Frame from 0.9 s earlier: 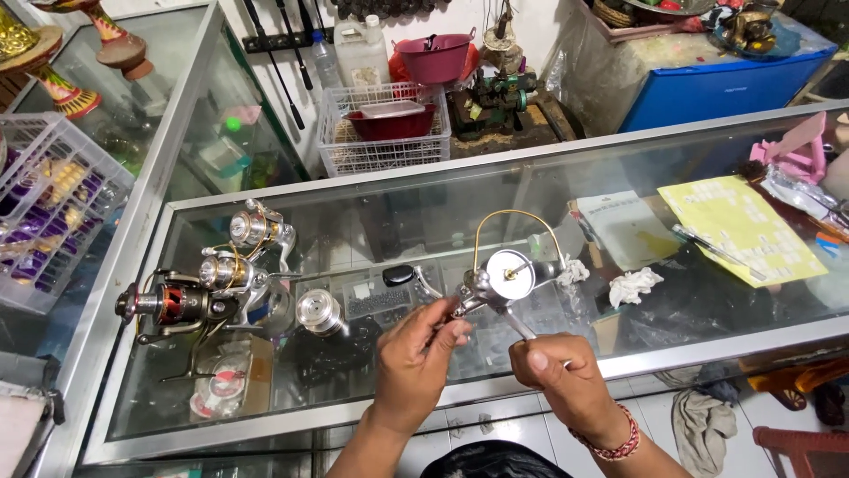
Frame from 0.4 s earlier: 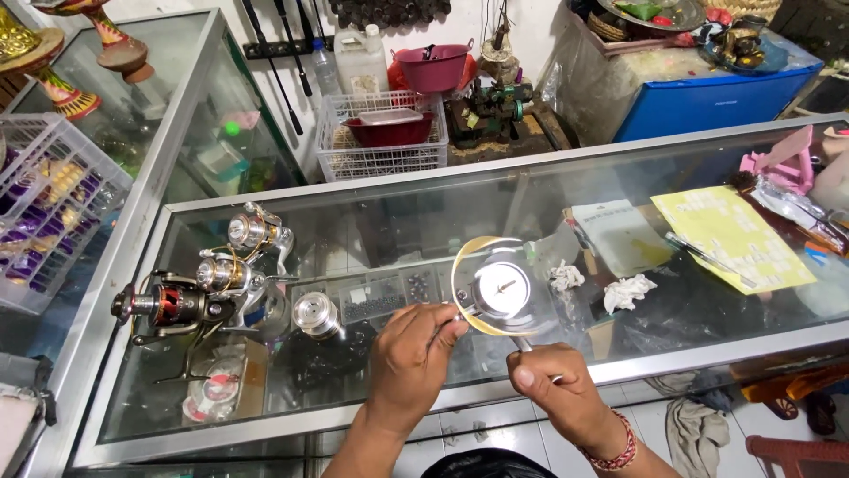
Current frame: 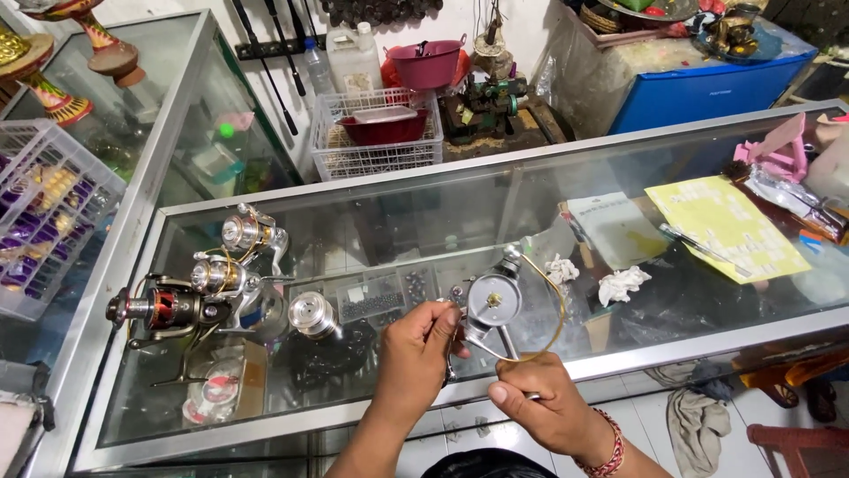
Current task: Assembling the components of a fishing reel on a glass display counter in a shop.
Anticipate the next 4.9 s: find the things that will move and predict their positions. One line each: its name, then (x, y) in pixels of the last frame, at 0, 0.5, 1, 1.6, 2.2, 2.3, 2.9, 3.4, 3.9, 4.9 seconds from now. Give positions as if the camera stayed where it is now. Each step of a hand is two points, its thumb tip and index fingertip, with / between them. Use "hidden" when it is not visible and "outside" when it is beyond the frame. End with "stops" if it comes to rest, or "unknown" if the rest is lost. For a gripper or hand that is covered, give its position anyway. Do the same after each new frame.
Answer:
silver spinning reel with gold bail: (490, 308) (432, 330) (418, 317) (445, 305) (444, 307) (443, 312) (452, 326) (461, 332) (461, 340) (474, 348)
small metal reel side cap: hidden (473, 280) (473, 280) (483, 275) (476, 307) (476, 313) hidden hidden hidden hidden
left hand: (456, 313)/(465, 322) (467, 361)/(429, 297) (418, 324)/(415, 328) (442, 318)/(454, 305) (455, 327)/(453, 305) (455, 327)/(451, 328) (480, 343)/(462, 302) (491, 350)/(471, 307) (494, 356)/(475, 322) (503, 369)/(488, 328)
right hand: (491, 387)/(532, 404) (441, 400)/(474, 416) (473, 300)/(469, 276) (485, 284)/(471, 273) (481, 331)/(476, 312) (486, 338)/(474, 316) (489, 338)/(488, 323) (501, 345)/(493, 326) (499, 356)/(513, 348) (518, 353)/(533, 363)

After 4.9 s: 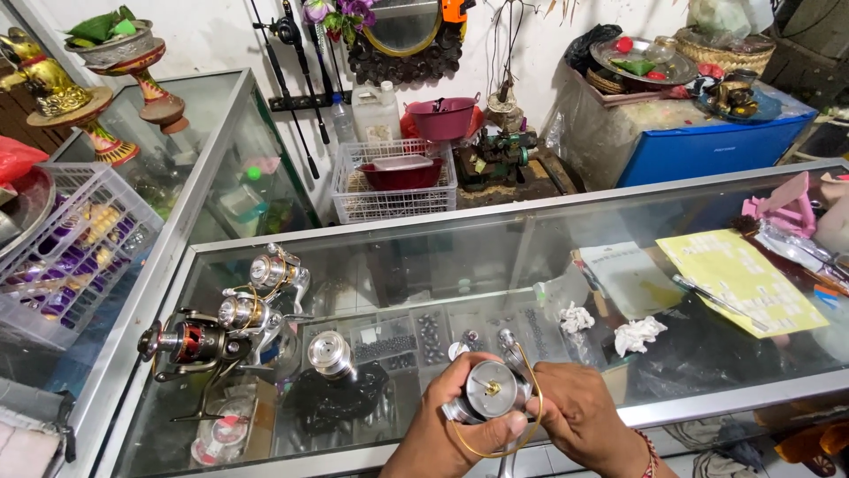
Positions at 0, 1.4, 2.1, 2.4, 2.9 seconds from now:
silver spinning reel with gold bail: (492, 394) (464, 371) (475, 374) (471, 365) (479, 363)
left hand: (522, 417)/(506, 374) (488, 388)/(473, 350) (500, 390)/(485, 355) (495, 382)/(484, 347) (504, 380)/(491, 346)
right hand: (536, 401)/(551, 412) (509, 383)/(503, 355) (509, 383)/(512, 383) (506, 399)/(524, 395) (524, 371)/(544, 393)

